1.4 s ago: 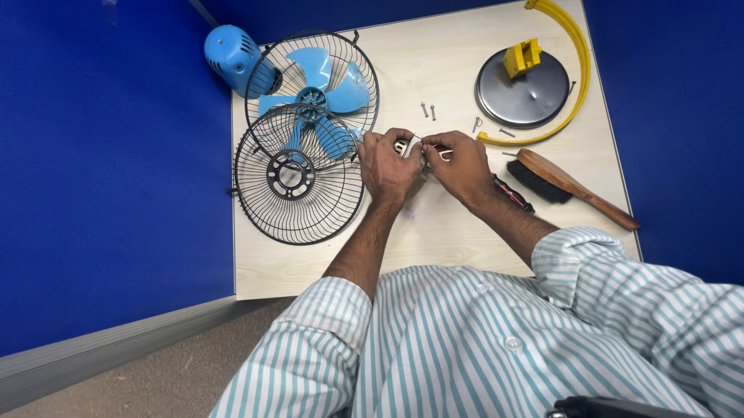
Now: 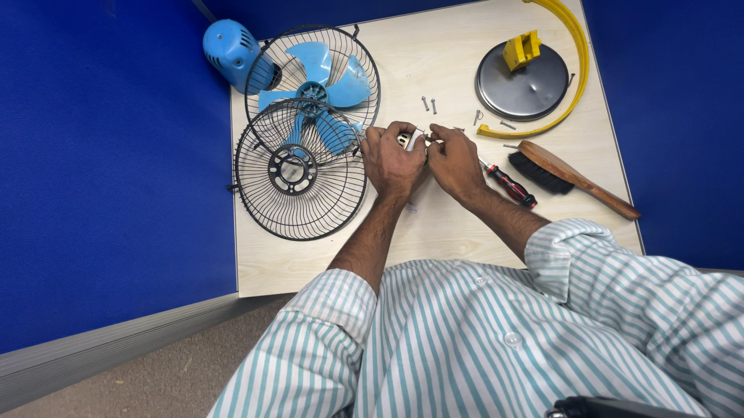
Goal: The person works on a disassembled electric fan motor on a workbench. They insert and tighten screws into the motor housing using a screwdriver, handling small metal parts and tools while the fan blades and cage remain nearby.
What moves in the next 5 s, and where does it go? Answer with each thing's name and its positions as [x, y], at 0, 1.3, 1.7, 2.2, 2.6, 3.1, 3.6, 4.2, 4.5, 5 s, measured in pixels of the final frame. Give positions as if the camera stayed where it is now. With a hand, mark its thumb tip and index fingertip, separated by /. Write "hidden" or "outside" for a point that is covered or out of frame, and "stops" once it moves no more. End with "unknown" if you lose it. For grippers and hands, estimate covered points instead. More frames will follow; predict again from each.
left hand: [424, 141]/[410, 134] [422, 141]/[407, 134] [422, 140]/[406, 135] [420, 140]/[406, 137] [414, 138]/[401, 133] stops
right hand: [434, 144]/[433, 127] [426, 145]/[427, 131] [426, 148]/[428, 134] [426, 151]/[429, 135] [420, 151]/[426, 129] [416, 152]/[417, 131] stops

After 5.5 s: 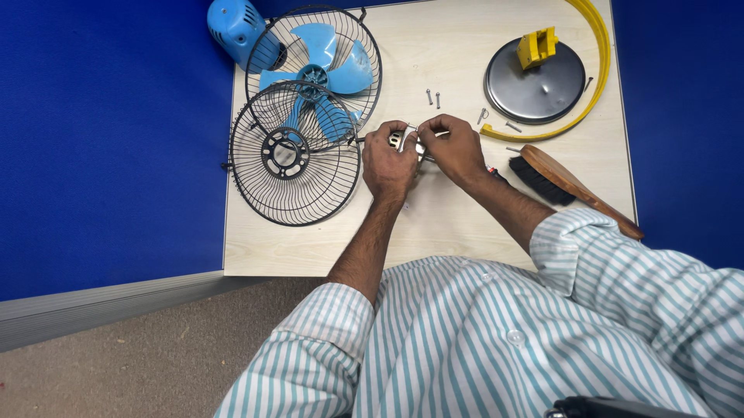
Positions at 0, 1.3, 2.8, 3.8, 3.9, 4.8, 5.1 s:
metal fan motor: [407, 147] [410, 149] [407, 151] [423, 159] [423, 160] [422, 152] [420, 152]
left hand: [414, 137]/[403, 131] [412, 135]/[402, 130] [402, 136]/[395, 134] [393, 141]/[399, 147] [405, 138]/[399, 145] [402, 131]/[395, 151] [401, 129]/[395, 148]
right hand: [424, 131]/[425, 135] [419, 131]/[427, 129] [435, 137]/[423, 133] [427, 150]/[428, 142] [424, 152]/[428, 142] [441, 110]/[443, 117] [444, 112]/[445, 100]

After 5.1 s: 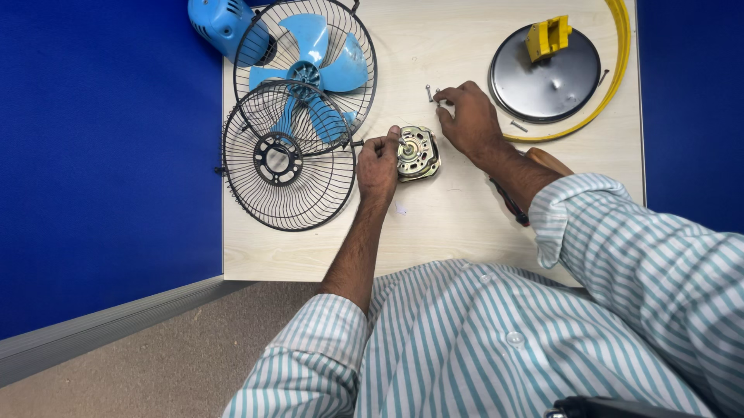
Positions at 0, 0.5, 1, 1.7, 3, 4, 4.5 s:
small silver bolt: [438, 96] [438, 101] [409, 106] [417, 99] [418, 103] [428, 102] [429, 118]
left hand: [396, 130]/[391, 148] [390, 132]/[388, 135] [408, 114]/[408, 100] [408, 103]/[407, 97] [413, 107]/[413, 102] [395, 107]/[395, 103] [384, 129]/[384, 129]
right hand: [439, 110]/[440, 98] [443, 108]/[444, 99] [417, 111]/[413, 105] [421, 104]/[421, 91] [426, 104]/[423, 97] [438, 106]/[434, 101] [436, 115]/[432, 125]

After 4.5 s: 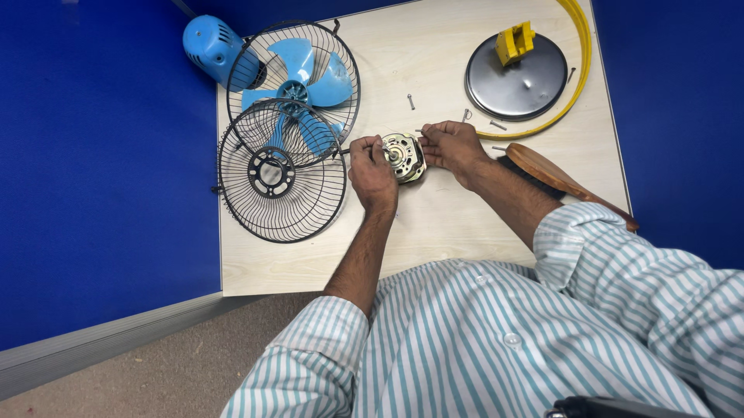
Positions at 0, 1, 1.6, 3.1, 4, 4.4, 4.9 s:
metal fan motor: [402, 158] [409, 155] [401, 161] [397, 170] [397, 172] [401, 169] [418, 166]
small silver bolt: [420, 130] [415, 123] [412, 131] [393, 143] [392, 145] hidden hidden
left hand: [376, 142]/[377, 143] [380, 157]/[382, 154] [361, 178]/[355, 183] [375, 152]/[375, 156] [377, 154]/[378, 158] [381, 153]/[381, 155] [394, 146]/[397, 149]
right hand: [426, 127]/[423, 136] [423, 122]/[419, 126] [422, 128]/[421, 132] [403, 140]/[405, 142] [402, 143]/[406, 143] [405, 137]/[404, 141] [416, 143]/[420, 131]

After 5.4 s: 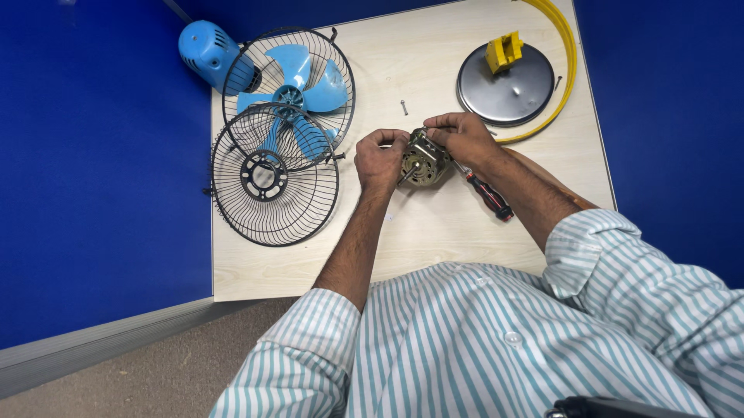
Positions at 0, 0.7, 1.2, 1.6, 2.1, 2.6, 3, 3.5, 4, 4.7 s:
metal fan motor: [423, 160] [430, 164] [432, 166] [432, 168] [436, 171] [440, 170] [445, 168] [449, 167] stops
left hand: [405, 136]/[403, 140] [420, 135]/[418, 141] [421, 138]/[418, 142] [419, 140]/[417, 145] [425, 142]/[422, 142] [431, 140]/[426, 140] [437, 138]/[431, 140] [435, 136]/[431, 140] [432, 135]/[433, 142] [429, 130]/[429, 144]
right hand: [432, 134]/[428, 128] [442, 137]/[435, 139] [446, 129]/[436, 140] [436, 133]/[434, 146] [437, 136]/[435, 143] [441, 135]/[442, 143] [447, 133]/[447, 135] [442, 137]/[444, 132] [443, 138]/[451, 136] [434, 137]/[442, 133]

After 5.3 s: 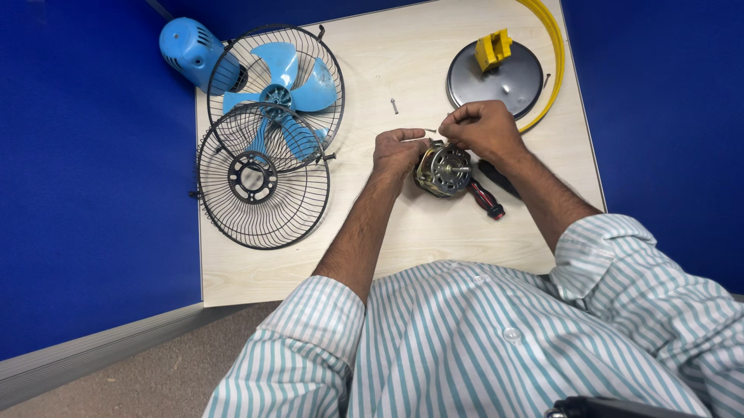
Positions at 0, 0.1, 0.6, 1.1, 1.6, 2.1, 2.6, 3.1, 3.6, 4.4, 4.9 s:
right hand: [443, 129]/[447, 128] [448, 130]/[449, 129] [449, 142]/[449, 138] [447, 145]/[450, 141] [448, 145]/[451, 141] [446, 143]/[446, 138] [445, 141]/[447, 140] [446, 140]/[450, 138] [444, 138]/[452, 139] [443, 136]/[450, 138] [447, 143]/[440, 134]

